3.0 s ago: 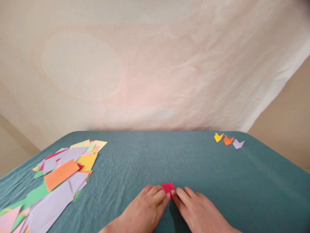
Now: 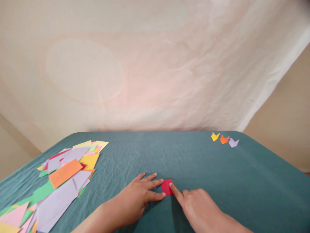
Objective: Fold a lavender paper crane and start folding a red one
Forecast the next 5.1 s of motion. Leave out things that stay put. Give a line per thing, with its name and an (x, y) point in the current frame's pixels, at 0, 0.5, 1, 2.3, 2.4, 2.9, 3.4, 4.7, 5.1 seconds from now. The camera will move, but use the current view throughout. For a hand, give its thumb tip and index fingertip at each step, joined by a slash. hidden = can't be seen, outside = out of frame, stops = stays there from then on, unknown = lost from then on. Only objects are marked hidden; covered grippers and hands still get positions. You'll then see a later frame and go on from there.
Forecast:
right hand: (190, 203)/(172, 186) (176, 206)/(165, 192) (184, 202)/(166, 190) (177, 186)/(174, 191) (176, 189)/(171, 194) (174, 194)/(169, 196) (173, 196)/(167, 193) (172, 194)/(172, 197) (174, 192)/(175, 196)

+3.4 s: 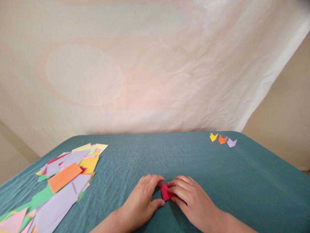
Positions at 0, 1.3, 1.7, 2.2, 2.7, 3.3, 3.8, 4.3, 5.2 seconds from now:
left hand: (162, 204)/(167, 185) (163, 196)/(165, 198) (164, 194)/(165, 197) (165, 195)/(166, 195) (165, 193)/(165, 197) (165, 190)/(165, 197) (164, 190)/(164, 197) (166, 190)/(165, 197) (166, 192)/(168, 191)
right hand: (173, 197)/(168, 195) (172, 196)/(173, 199) (174, 193)/(175, 198) (172, 194)/(174, 197) (172, 191)/(175, 197) (172, 192)/(176, 196) (186, 212)/(171, 199) (187, 214)/(170, 195) (189, 218)/(169, 193)

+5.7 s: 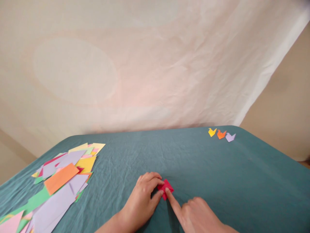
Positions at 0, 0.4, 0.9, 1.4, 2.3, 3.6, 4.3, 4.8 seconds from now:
left hand: (163, 191)/(167, 187) (162, 187)/(166, 187) (160, 187)/(165, 188) (163, 188)/(169, 192) (164, 202)/(175, 198) (156, 204)/(172, 198) (152, 206)/(172, 194) (149, 205)/(170, 197)
right hand: (188, 214)/(168, 192) (190, 217)/(168, 194) (186, 215)/(164, 192) (191, 216)/(170, 195) (171, 190)/(173, 191) (170, 190)/(173, 190) (178, 187)/(171, 191) (176, 194)/(174, 197)

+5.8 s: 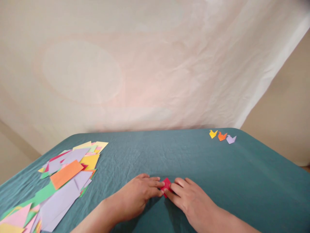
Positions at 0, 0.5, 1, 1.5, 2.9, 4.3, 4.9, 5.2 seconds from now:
right hand: (173, 203)/(168, 197) (173, 201)/(169, 196) (177, 196)/(171, 194) (178, 198)/(173, 195) (179, 203)/(174, 199) (183, 177)/(174, 178) (173, 195)/(174, 190) (174, 188)/(175, 189)

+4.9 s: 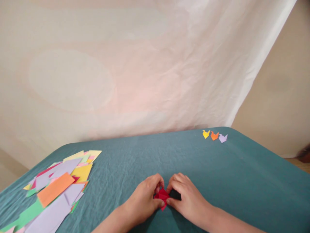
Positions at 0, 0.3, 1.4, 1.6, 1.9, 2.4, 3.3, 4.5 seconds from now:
red origami paper: (162, 197) (164, 191) (167, 194) stops
left hand: (160, 200)/(163, 190) (161, 194)/(160, 195) (163, 201)/(165, 206) (163, 203)/(167, 206) (162, 201)/(165, 204) (163, 196)/(164, 201) (163, 193)/(163, 200) (162, 193)/(163, 199)
right hand: (168, 200)/(169, 196) (169, 193)/(170, 194) (172, 199)/(175, 203) (171, 198)/(176, 202) (170, 200)/(174, 200) (172, 194)/(175, 199) (182, 205)/(174, 200) (185, 216)/(171, 199)

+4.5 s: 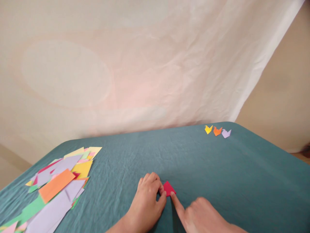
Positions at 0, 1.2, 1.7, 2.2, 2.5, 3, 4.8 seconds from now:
left hand: (163, 191)/(163, 196) (162, 190)/(162, 196) (163, 192)/(166, 198) (163, 193)/(164, 197) (163, 194)/(164, 198) (163, 195)/(166, 199) (163, 202)/(165, 203)
right hand: (186, 213)/(172, 196) (186, 211)/(172, 194) (185, 211)/(171, 194) (181, 214)/(166, 196) (188, 214)/(171, 196) (189, 210)/(177, 197) (174, 188)/(163, 187)

